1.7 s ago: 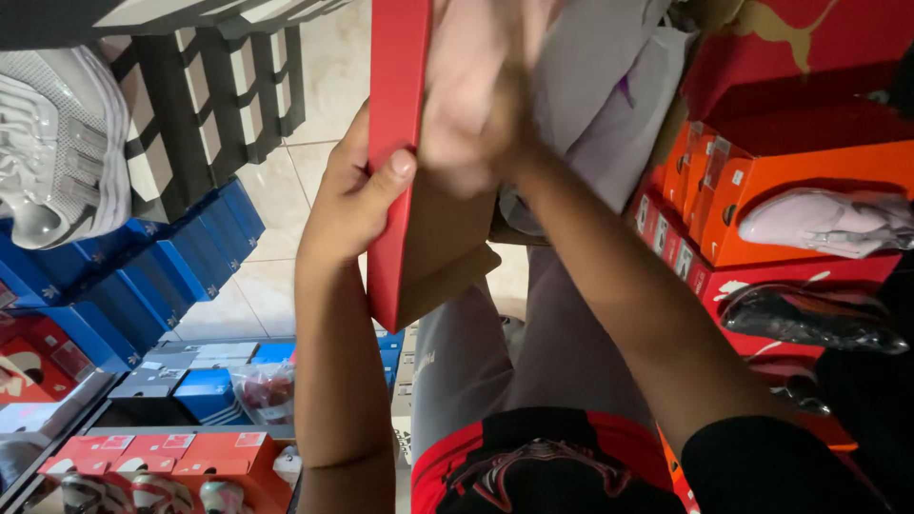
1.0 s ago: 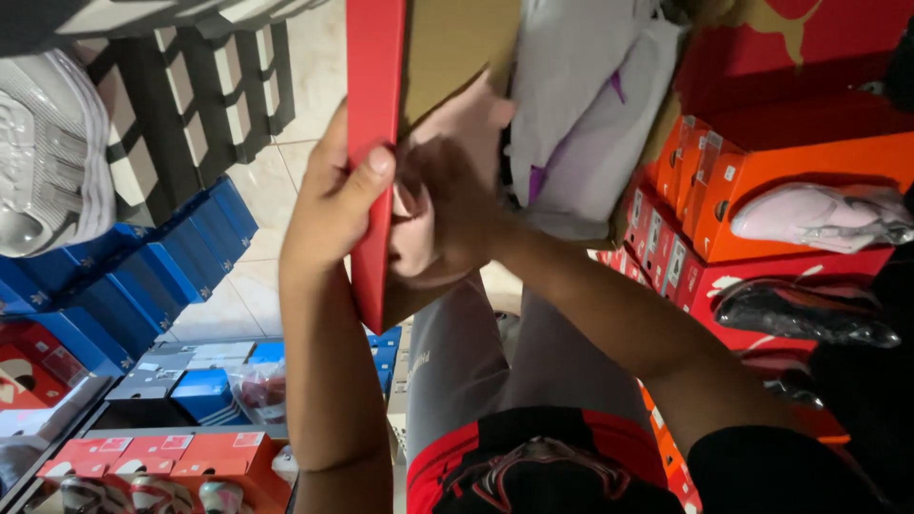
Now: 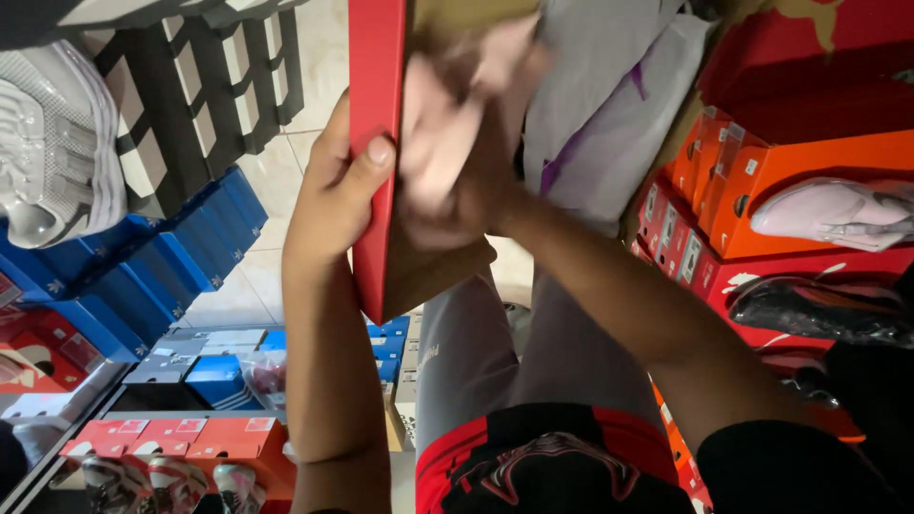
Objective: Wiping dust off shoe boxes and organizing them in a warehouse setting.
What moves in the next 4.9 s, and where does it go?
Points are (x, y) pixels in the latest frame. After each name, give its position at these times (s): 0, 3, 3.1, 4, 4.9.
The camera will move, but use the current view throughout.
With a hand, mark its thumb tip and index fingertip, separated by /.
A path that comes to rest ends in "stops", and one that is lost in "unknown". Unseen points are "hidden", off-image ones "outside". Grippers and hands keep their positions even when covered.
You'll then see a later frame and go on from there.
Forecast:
pink cloth: (454, 121) outside outside (871, 33) (910, 70)
red shoe box with gold Puma logo: (514, 143) (604, 70) (597, 75) (714, 48) (827, 56)
left hand: (383, 140)/(401, 93) (537, 151)/(477, 86) (533, 152)/(480, 97) (621, 124)/(577, 101) (793, 64)/(748, 44)
right hand: (454, 103)/(423, 100) outside/(906, 175) outside/(882, 42) outside outside

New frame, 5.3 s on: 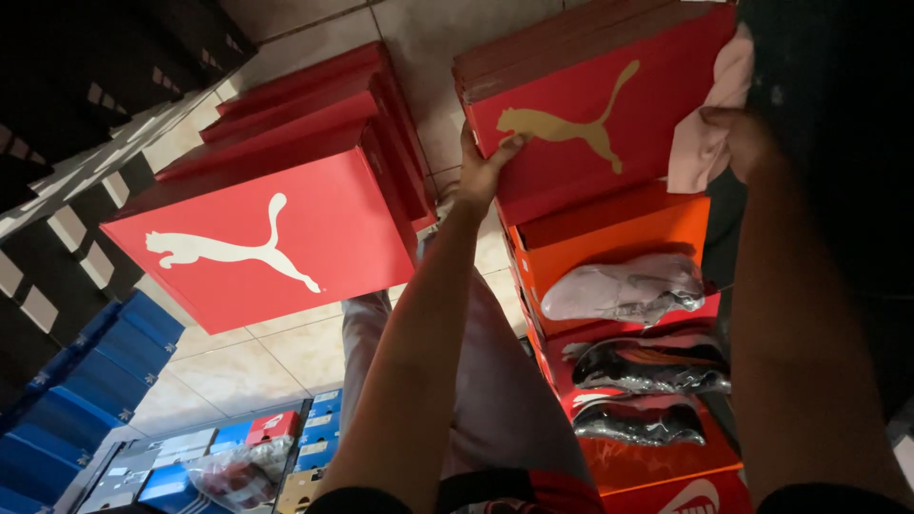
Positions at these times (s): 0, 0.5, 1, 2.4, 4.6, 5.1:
pink cloth: (708, 121) (713, 116) (662, 155) (454, 215) (83, 398) (191, 360)
red shoe box with gold Puma logo: (600, 114) (608, 110) (661, 120) stops
red shoe box with gold Puma logo: hidden hidden hidden (352, 186) (155, 372) (113, 393)
left hand: (519, 138)/(489, 117) (527, 134)/(484, 105) (473, 291)/(480, 285) (317, 206)/(282, 190) (43, 402)/(28, 359) (3, 412)/outside
right hand: (704, 109)/(699, 115) (711, 106)/(722, 107) (648, 143)/(726, 127) (447, 216)/(449, 208) (47, 418)/outside (163, 361)/(143, 337)

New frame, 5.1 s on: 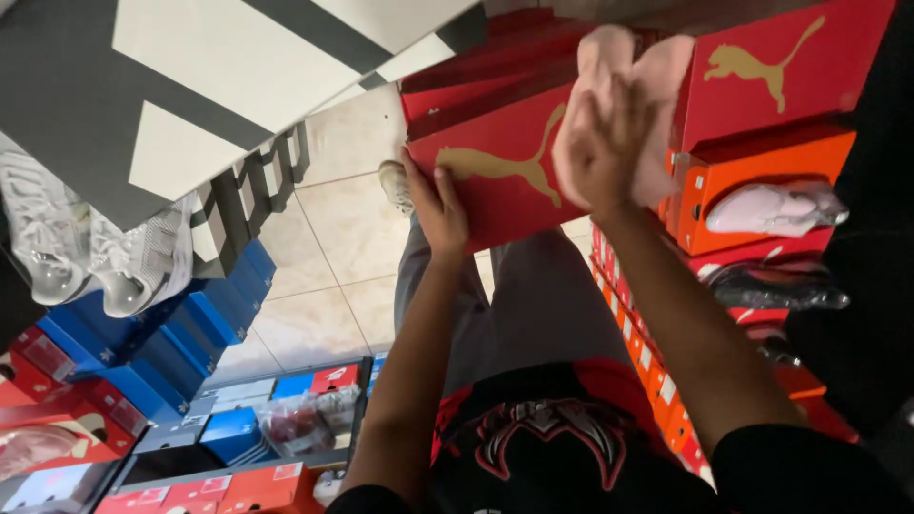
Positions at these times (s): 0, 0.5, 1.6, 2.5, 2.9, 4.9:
pink cloth: (628, 114) (644, 91) (461, 110) (474, 93) (546, 80) (508, 126)
red shoe box with gold Puma logo: (528, 160) (535, 165) (527, 167) (522, 160) (521, 151) (523, 136)
left hand: (436, 173)/(401, 154) (426, 167)/(397, 148) (418, 166)/(395, 147) (415, 154)/(391, 138) (410, 155)/(386, 139) (395, 162)/(387, 132)
right hand: (571, 134)/(576, 104) (588, 75)/(586, 69) (406, 155)/(394, 130) (461, 127)/(424, 99) (519, 108)/(492, 67) (440, 163)/(438, 117)

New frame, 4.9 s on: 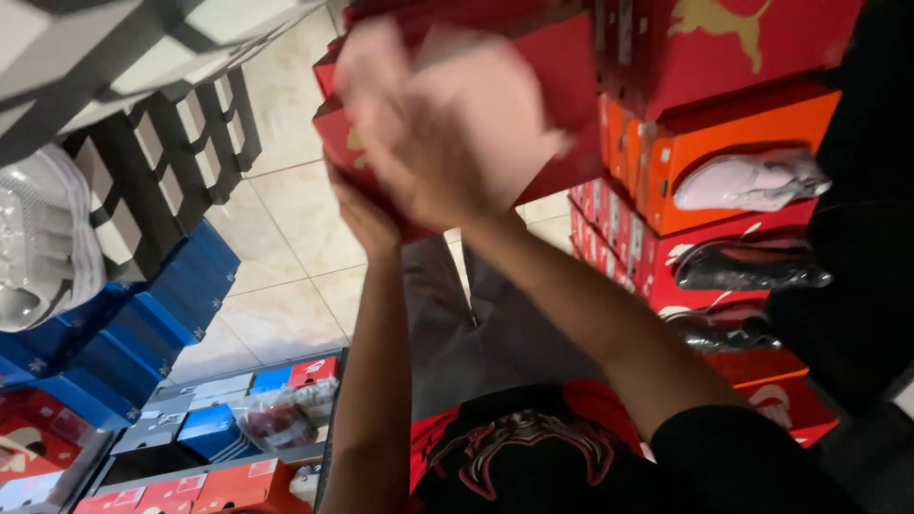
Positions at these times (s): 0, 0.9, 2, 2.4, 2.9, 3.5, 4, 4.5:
pink cloth: (457, 114) (582, 102) (566, 137) (485, 186) (543, 149) (559, 151) (491, 186) (428, 252)
red shoe box with gold Puma logo: (471, 126) (436, 122) (441, 115) (474, 99) (460, 102) (481, 110) (487, 114) (504, 117)
left hand: (331, 177)/(323, 143) (362, 154)/(318, 152) (357, 141)/(315, 137) (381, 129)/(331, 124) (381, 132)/(336, 127) (402, 135)/(368, 135) (404, 141)/(366, 137) (412, 152)/(375, 147)
right hand: (391, 165)/(377, 117) (524, 153)/(560, 93) (556, 101)/(566, 76) (493, 196)/(489, 199) (563, 135)/(553, 118) (594, 103)/(574, 116) (449, 200)/(434, 224) (470, 209)/(450, 224)

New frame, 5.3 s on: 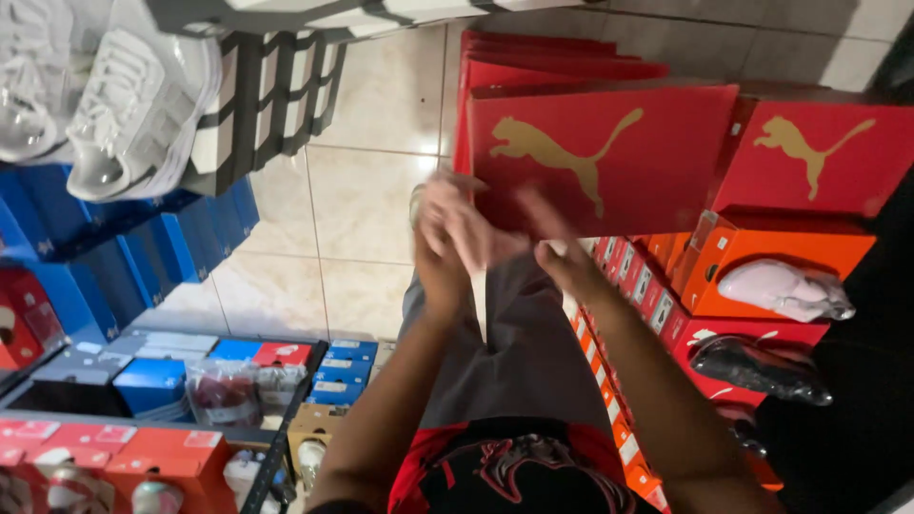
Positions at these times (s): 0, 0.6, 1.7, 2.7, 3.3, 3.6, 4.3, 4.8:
pink cloth: (464, 221) (468, 135) (454, 191) (642, 33) (667, 13) outside outside outside
red shoe box with gold Puma logo: (597, 160) (598, 164) (589, 181) (595, 133) (581, 139) (592, 145) (607, 154) (607, 138)
left hand: (453, 231)/(440, 212) (469, 123)/(466, 116) (461, 176)/(453, 175) (669, 100)/(689, 32) (670, 75)/(686, 8) (629, 60)/outside (662, 41)/outside (676, 66)/(686, 10)
right hand: (562, 238)/(546, 192) (580, 202)/(669, 144) (613, 240)/(672, 198) (723, 151)/(738, 123) (694, 177)/(712, 148) (743, 153)/(741, 122) (767, 142)/(760, 113) (782, 128)/(773, 100)

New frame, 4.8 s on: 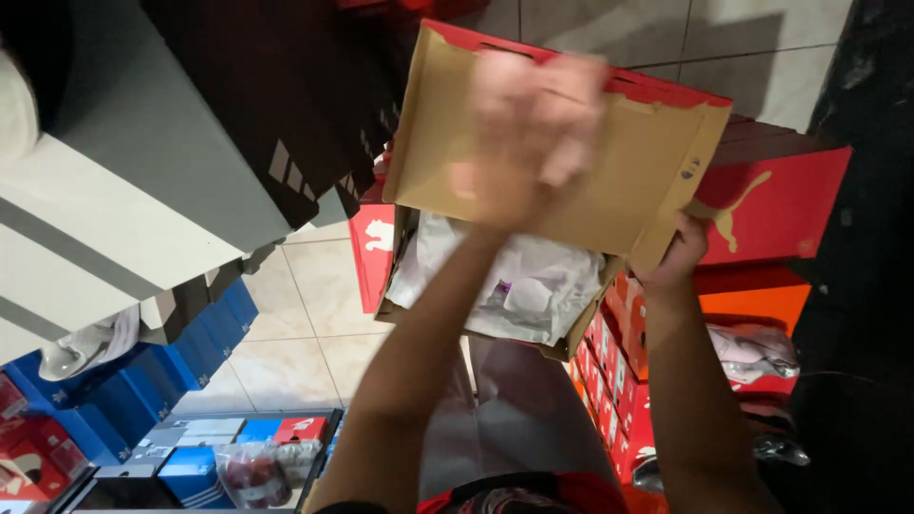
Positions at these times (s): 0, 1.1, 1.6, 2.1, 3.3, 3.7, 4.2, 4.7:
pink cloth: (540, 114) (649, 165) (508, 146) (473, 142) (397, 288) (540, 398) (637, 352) (631, 362)
red shoe box with gold Puma logo: (521, 228) (500, 251) (517, 261) (522, 258) (514, 273) (682, 331) (732, 271) (742, 289)
left hand: (565, 171)/(560, 126) (660, 222)/(686, 189) (568, 197)/(550, 147) (511, 181)/(504, 140) (414, 247)/(414, 234) (544, 371)/(539, 341) (634, 310)/(614, 305) (646, 322)/(615, 298)
right hand: (684, 210)/(675, 181) (661, 244)/(661, 198) (669, 279)/(667, 245) (669, 277)/(684, 222) (566, 284)/(613, 275) (792, 338)/(795, 323) (823, 250)/(833, 238) (839, 261)/(877, 248)

